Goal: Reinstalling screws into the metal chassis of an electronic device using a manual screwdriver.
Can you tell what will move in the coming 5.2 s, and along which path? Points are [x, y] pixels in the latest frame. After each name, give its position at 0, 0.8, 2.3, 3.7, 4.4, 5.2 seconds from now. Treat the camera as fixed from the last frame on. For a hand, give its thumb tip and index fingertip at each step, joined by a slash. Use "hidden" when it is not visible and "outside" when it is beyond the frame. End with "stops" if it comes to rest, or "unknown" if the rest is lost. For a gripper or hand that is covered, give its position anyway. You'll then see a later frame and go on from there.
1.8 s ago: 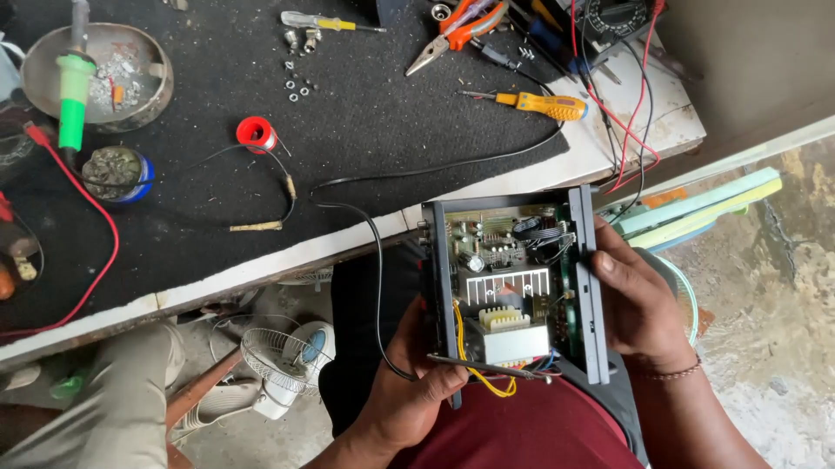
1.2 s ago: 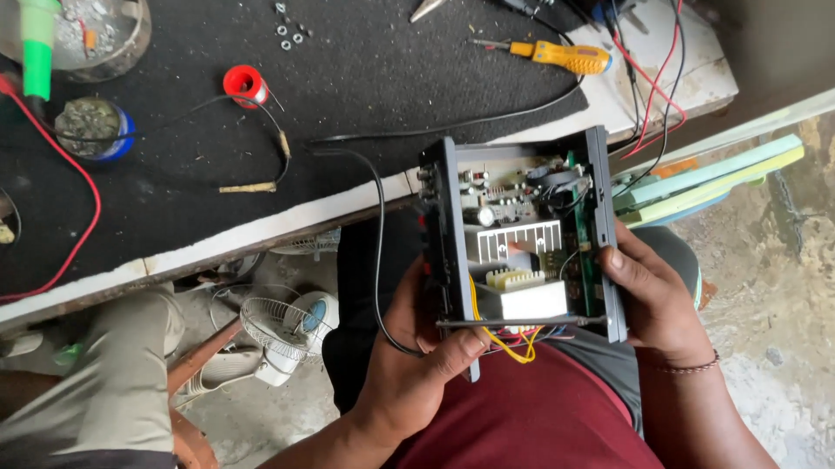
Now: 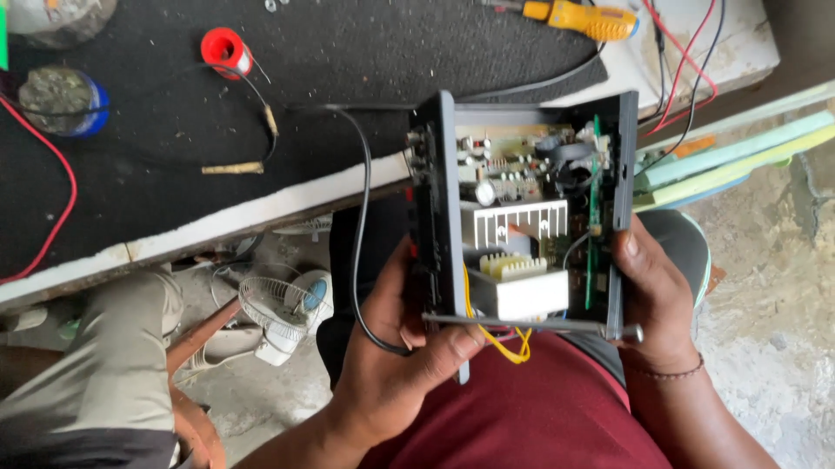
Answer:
black metal amplifier chassis: [522, 221] [536, 259] [550, 258] [548, 263] [450, 256] [464, 272]
left hand: [476, 338]/[446, 228] [421, 305]/[435, 259] [445, 271]/[459, 280] [434, 271]/[446, 291] [430, 338]/[407, 281] [487, 243]/[484, 165]
right hand: [625, 240]/[579, 192] [616, 259]/[588, 223] [621, 287]/[612, 238] [610, 282]/[588, 227] [509, 288]/[520, 207] [466, 327]/[485, 208]

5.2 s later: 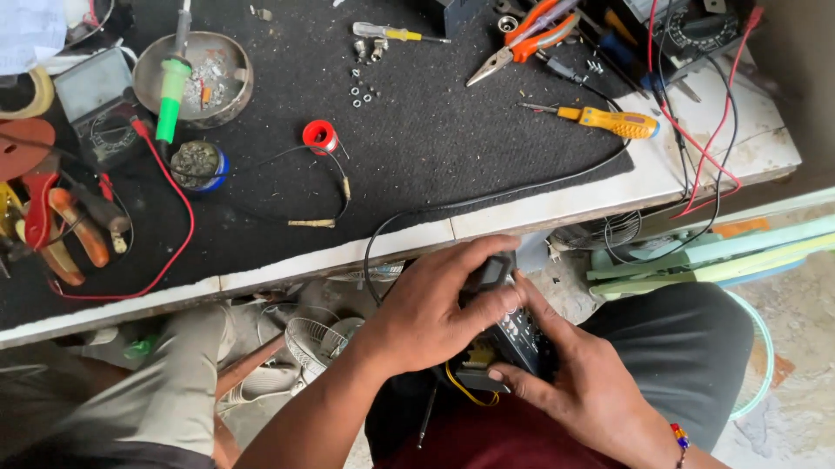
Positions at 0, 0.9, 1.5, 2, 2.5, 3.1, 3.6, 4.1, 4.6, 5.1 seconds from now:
black metal amplifier chassis: [496, 326] [504, 340] [466, 350] [463, 359] [462, 358] [457, 356] [453, 354] [452, 353] [451, 351] [453, 346]
left hand: [515, 302]/[516, 240] [441, 315]/[447, 271] [390, 340]/[401, 295] [393, 339]/[403, 302] [385, 342]/[397, 283] [382, 335]/[400, 299] [378, 330]/[395, 292] [379, 328]/[394, 286] [380, 325]/[395, 284] [388, 320]/[400, 276]
right hand: [495, 377]/[518, 273] [548, 409]/[512, 329] [513, 422]/[502, 329] [512, 425]/[503, 336] [514, 425]/[502, 334] [506, 424]/[499, 332] [505, 423]/[495, 330] [501, 423]/[495, 329] [497, 422]/[490, 328] [498, 413]/[485, 327]

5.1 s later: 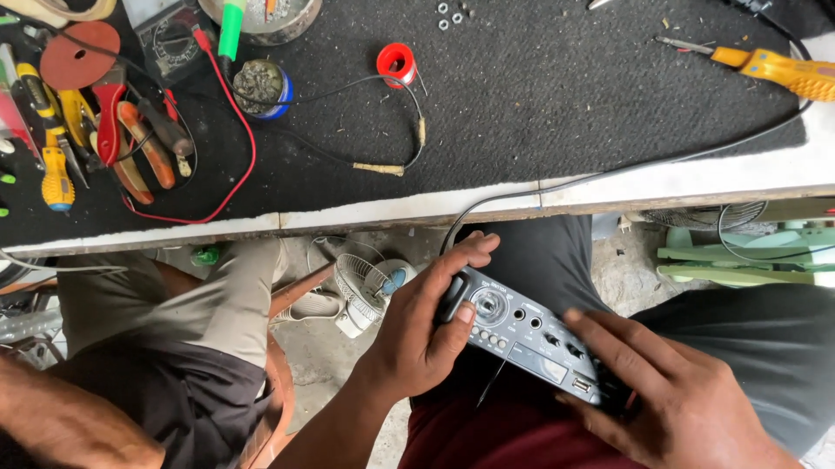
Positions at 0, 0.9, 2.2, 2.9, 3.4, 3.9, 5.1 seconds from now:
black metal amplifier chassis: [535, 339] [521, 337] [530, 328] [538, 332] [547, 324] [546, 325] [534, 332]
left hand: [469, 304]/[485, 251] [473, 302]/[490, 256] [475, 300]/[492, 261] [475, 304]/[488, 268] [478, 297]/[488, 261] [478, 292]/[477, 224] [465, 288]/[438, 226]
right hand: [569, 411]/[572, 320] [560, 399]/[528, 317] [554, 398]/[553, 281] [569, 409]/[560, 288] [586, 406]/[586, 313] [586, 413]/[589, 316] [572, 417]/[576, 318]

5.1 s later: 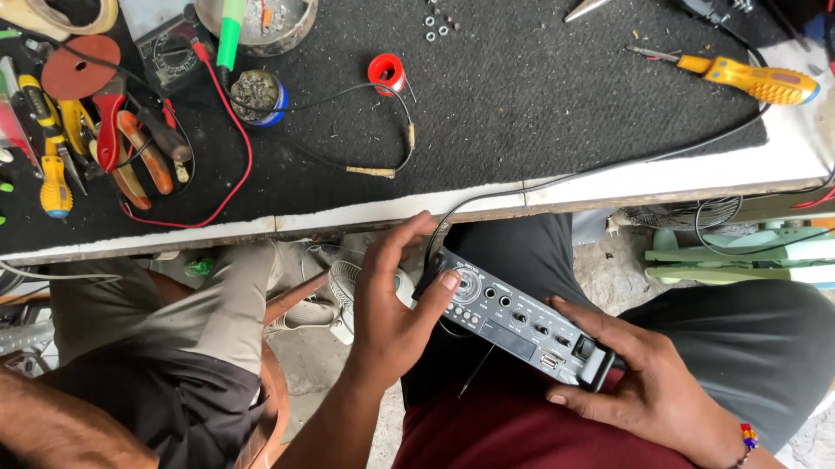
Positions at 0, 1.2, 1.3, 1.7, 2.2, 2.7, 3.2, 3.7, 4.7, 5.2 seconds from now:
black metal amplifier chassis: [517, 320] [510, 335] [508, 336] [517, 335] [531, 326] [558, 348] [618, 122] [629, 80] [635, 28] [644, 29]
left hand: [450, 278]/[425, 220] [462, 302]/[459, 260] [460, 298]/[459, 261] [462, 304]/[461, 253] [483, 334]/[449, 245] [539, 337]/[466, 197] [639, 39]/outside outside [605, 89]/outside [555, 126]/outside
right hand: [556, 403]/[557, 308] [623, 374]/[555, 318] [610, 352]/[553, 322] [590, 346]/[544, 301] [610, 347]/[538, 298] [649, 407]/[564, 291] [624, 244]/[584, 178] [609, 177]/[576, 141] [569, 170]/[584, 110] [559, 185]/[591, 121]

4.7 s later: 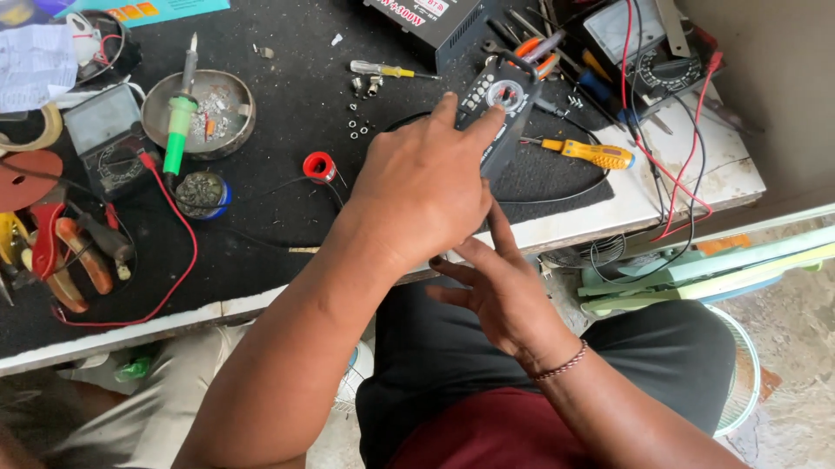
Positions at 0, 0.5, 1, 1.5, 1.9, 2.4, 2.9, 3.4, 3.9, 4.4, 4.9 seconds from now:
black metal amplifier chassis: [488, 137] [493, 137] [495, 136] [513, 159] [489, 166] [483, 164] [477, 166] [479, 166] [490, 138] [488, 124] [495, 129]
yellow-handled screwdriver: [584, 152] [584, 152] [584, 152] [585, 158] [603, 78] [448, 50] [412, 75] [422, 65] [657, 26] [704, 207] [639, 226]
small dark screw: hidden hidden hidden hidden hidden hidden [352, 121] [359, 104] [506, 46] [580, 184] [521, 188]
left hand: [476, 178]/[499, 106] [448, 205]/[512, 110] [458, 197]/[526, 132] [504, 214]/[542, 151] [522, 215]/[541, 155] [517, 205]/[535, 151] [521, 201]/[537, 151] [521, 201]/[535, 148] [491, 197]/[529, 127] [484, 183]/[513, 113] [461, 174]/[528, 136]
right hand: [460, 237]/[473, 189] [458, 249]/[482, 195] [565, 199]/[566, 171] [583, 163]/[580, 143] [603, 85]/[603, 65] [472, 43]/[439, 51] [404, 80]/[398, 73] [417, 64]/[413, 60] [692, 44]/outside [734, 224]/[721, 181] [656, 247]/[646, 209]

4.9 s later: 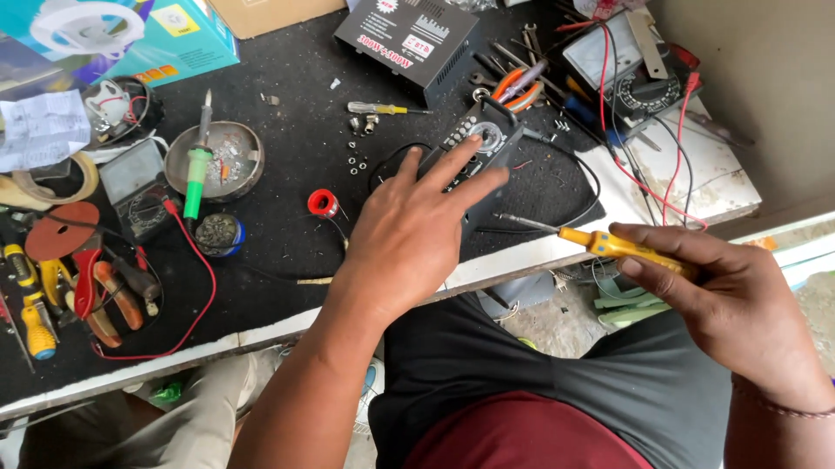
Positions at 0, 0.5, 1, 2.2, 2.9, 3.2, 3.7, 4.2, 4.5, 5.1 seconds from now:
yellow-handled screwdriver: [616, 248] [597, 249] [592, 255] [578, 259] [575, 245] [569, 244] [565, 247] [562, 252] stops
small dark screw: [501, 216] [488, 217] [488, 218] [486, 216] [481, 197] stops
left hand: [439, 210]/[498, 171] [477, 223]/[471, 219] [468, 212]/[471, 225] [483, 224]/[482, 211] [452, 212]/[487, 153] stops
right hand: [629, 268]/[619, 231] [607, 272]/[599, 234] [605, 272]/[596, 241] [597, 266]/[577, 243] [588, 259]/[572, 235] [580, 257]/[566, 233] [570, 282]/[586, 244] [585, 288]/[612, 272] stops

